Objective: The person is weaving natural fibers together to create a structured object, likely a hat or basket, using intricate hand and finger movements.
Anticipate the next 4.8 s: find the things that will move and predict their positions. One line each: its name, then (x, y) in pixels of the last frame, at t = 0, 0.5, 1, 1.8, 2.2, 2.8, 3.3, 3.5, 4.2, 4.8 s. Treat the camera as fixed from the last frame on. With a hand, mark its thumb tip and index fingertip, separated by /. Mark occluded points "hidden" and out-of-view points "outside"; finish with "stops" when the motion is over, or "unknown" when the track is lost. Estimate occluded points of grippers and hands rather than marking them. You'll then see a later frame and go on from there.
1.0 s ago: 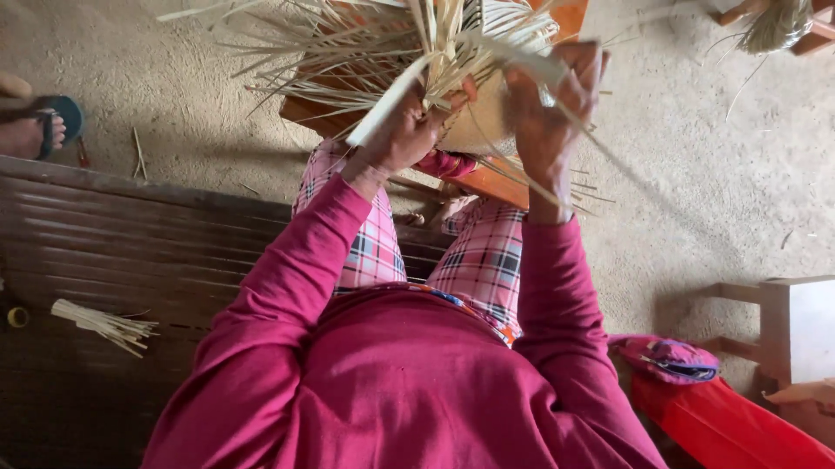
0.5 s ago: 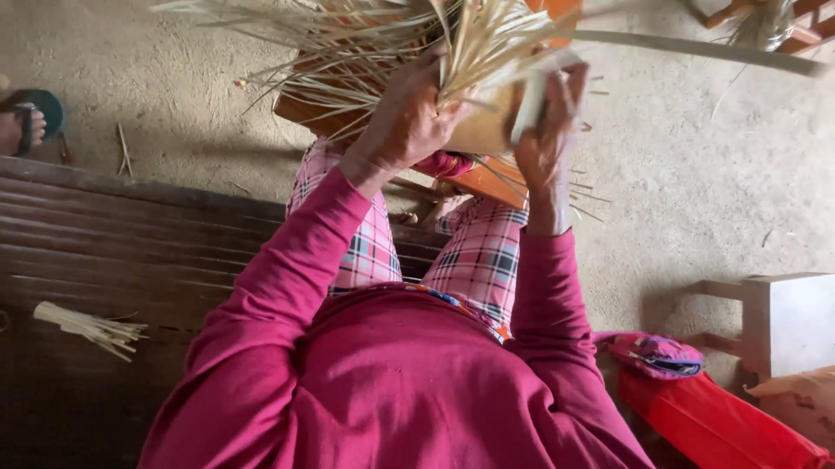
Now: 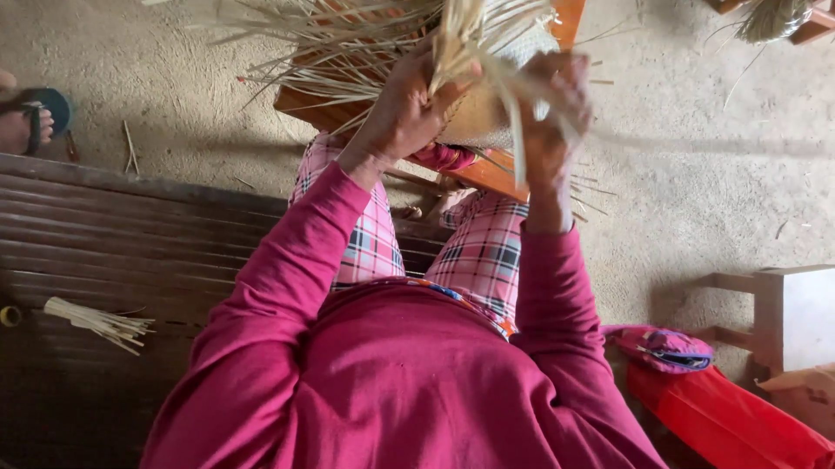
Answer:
left hand: (475, 90)/(477, 84) (472, 83)/(478, 45) (478, 71)/(475, 61) (475, 71)/(478, 50) (474, 80)/(487, 70) (472, 65)/(475, 42) (485, 71)/(485, 49) (481, 71)/(483, 59) (483, 57)/(485, 46) (482, 54)/(468, 51)
right hand: (492, 81)/(506, 81) (518, 48)/(542, 33) (516, 66)/(505, 38) (482, 68)/(484, 79) (488, 90)/(497, 76) (538, 38)/(541, 35) (491, 63)/(492, 69) (498, 67)/(505, 61) (545, 43)/(536, 22) (521, 16)/(520, 24)

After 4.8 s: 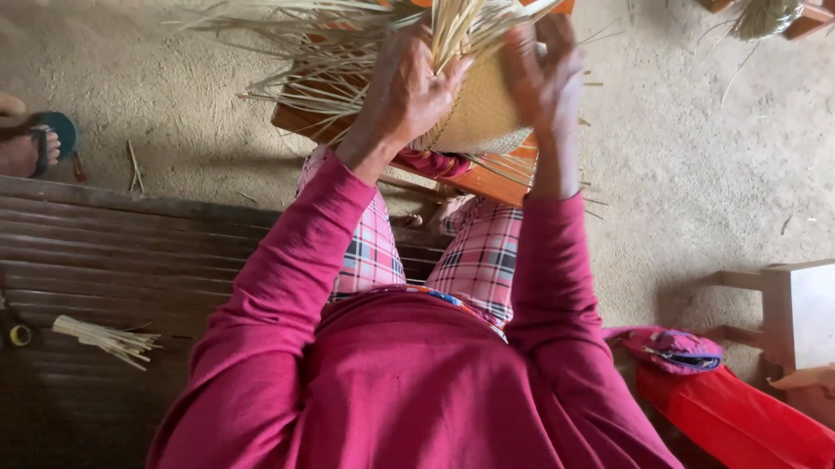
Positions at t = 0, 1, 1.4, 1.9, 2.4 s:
left hand: (471, 58)/(456, 54) (472, 62)/(474, 43) (473, 61)/(475, 52) (480, 64)/(478, 57) (469, 58)/(470, 28)
right hand: (508, 19)/(507, 27) (496, 50)/(503, 65) (502, 47)/(509, 33) (501, 54)/(505, 44) (479, 10)/outside

